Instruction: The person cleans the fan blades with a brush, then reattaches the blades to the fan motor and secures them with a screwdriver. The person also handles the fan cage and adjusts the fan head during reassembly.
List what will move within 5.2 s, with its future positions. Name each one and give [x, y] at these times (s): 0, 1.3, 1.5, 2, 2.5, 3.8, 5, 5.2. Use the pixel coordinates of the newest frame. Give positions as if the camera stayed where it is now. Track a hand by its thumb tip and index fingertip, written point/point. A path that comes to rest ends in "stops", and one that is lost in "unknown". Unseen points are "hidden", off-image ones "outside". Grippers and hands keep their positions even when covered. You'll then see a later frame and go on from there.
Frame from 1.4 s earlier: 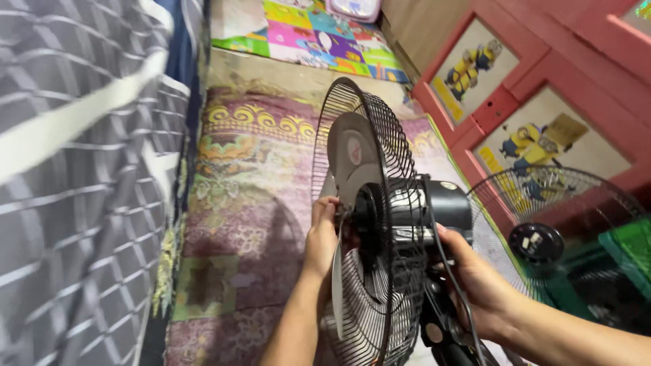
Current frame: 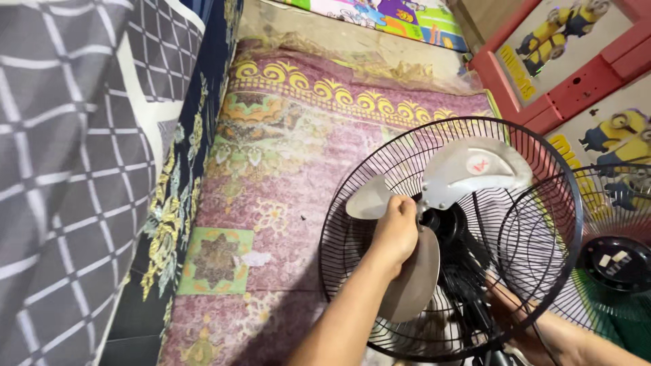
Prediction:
three-bladed metal fan propeller: [422, 206] [430, 207] [440, 227] [426, 217] [429, 218] [434, 221] stops
small dark screw: [303, 218] hidden hidden [471, 222] hidden hidden hidden hidden
left hand: [409, 198]/[412, 203] [424, 203]/[424, 208] [428, 212]/[419, 211] [420, 209]/[424, 215] [428, 214]/[423, 205] [429, 214]/[409, 203] stops
right hand: [495, 289]/[477, 301] [308, 230]/[307, 223] [340, 207]/[332, 198] [483, 235]/[479, 224] [460, 228]/[444, 216] [451, 225]/[443, 201] [447, 225]/[447, 206] [448, 225]/[451, 207]

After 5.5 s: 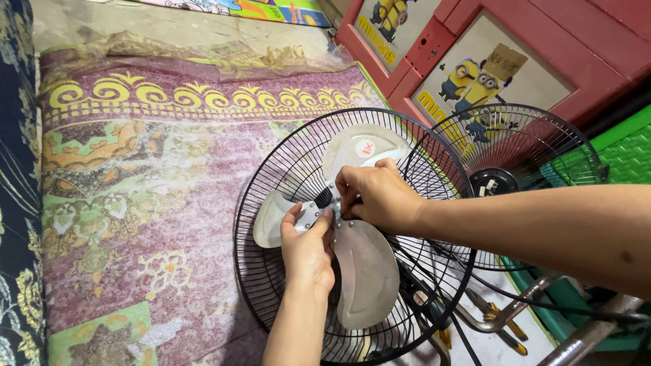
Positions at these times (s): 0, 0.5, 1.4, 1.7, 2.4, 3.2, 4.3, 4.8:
three-bladed metal fan propeller: [337, 209] [336, 208] [314, 204] [327, 213] [335, 211] stops
yellow-handled screwdriver: [444, 329] [444, 329] [444, 329] [444, 329] outside [432, 231] [435, 236] [436, 238]
left hand: [328, 212]/[303, 203] [326, 212]/[301, 203] [311, 211]/[282, 198] [318, 218]/[290, 203] [328, 218]/[299, 204] stops
right hand: [350, 213]/[344, 194] [345, 216]/[338, 189] outside [471, 326]/[468, 321] [579, 245]/[581, 224] [455, 250]/[437, 222] [444, 254]/[431, 231] [452, 258]/[435, 239]

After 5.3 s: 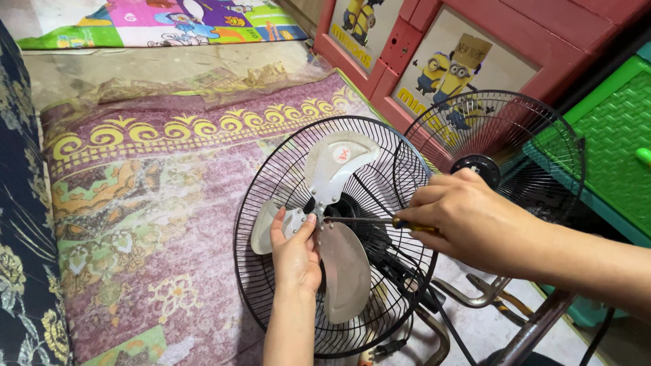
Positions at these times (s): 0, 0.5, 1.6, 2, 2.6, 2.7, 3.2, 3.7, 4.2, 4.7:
three-bladed metal fan propeller: [319, 213] [320, 214] [324, 214] [324, 214] [333, 213] stops
yellow-handled screwdriver: [394, 222] [392, 219] [394, 220] [390, 232] [401, 238] [402, 240] [398, 244] [398, 245] [399, 239] [401, 235]
left hand: [314, 221]/[284, 209] [313, 221]/[284, 209] [318, 218]/[317, 214] [318, 218]/[315, 215] [328, 223]/[321, 219] [328, 222]/[322, 219] [323, 221]/[318, 218] [329, 218]/[324, 212] stops
right hand: [415, 240]/[396, 218] [402, 236]/[391, 213] [415, 237]/[406, 217] [414, 256]/[400, 234] [422, 266]/[405, 240] [423, 265]/[410, 241] [417, 273]/[403, 246] [414, 272]/[404, 247] [415, 261]/[407, 238] [422, 254]/[408, 226]

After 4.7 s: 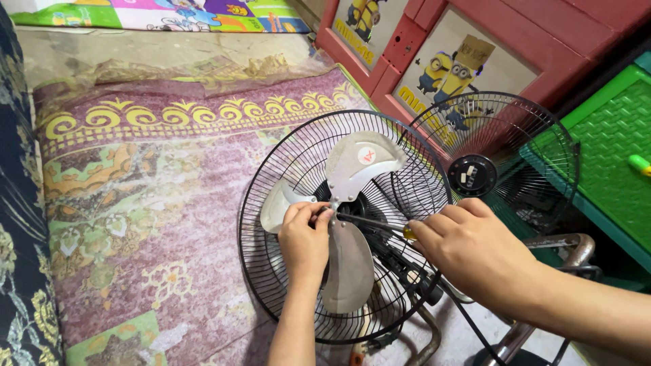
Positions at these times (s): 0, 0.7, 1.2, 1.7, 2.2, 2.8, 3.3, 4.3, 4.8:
yellow-handled screwdriver: [404, 231] [402, 226] [404, 223] [401, 221] [401, 221] [403, 218] [399, 218] [397, 219] [404, 219]
right hand: [423, 250]/[410, 223] [427, 248]/[418, 233] [411, 235]/[422, 227] [435, 240]/[407, 219] [431, 238]/[413, 226] [419, 243]/[412, 218] [437, 244]/[399, 212] [434, 244]/[402, 215] [416, 230]/[406, 215]

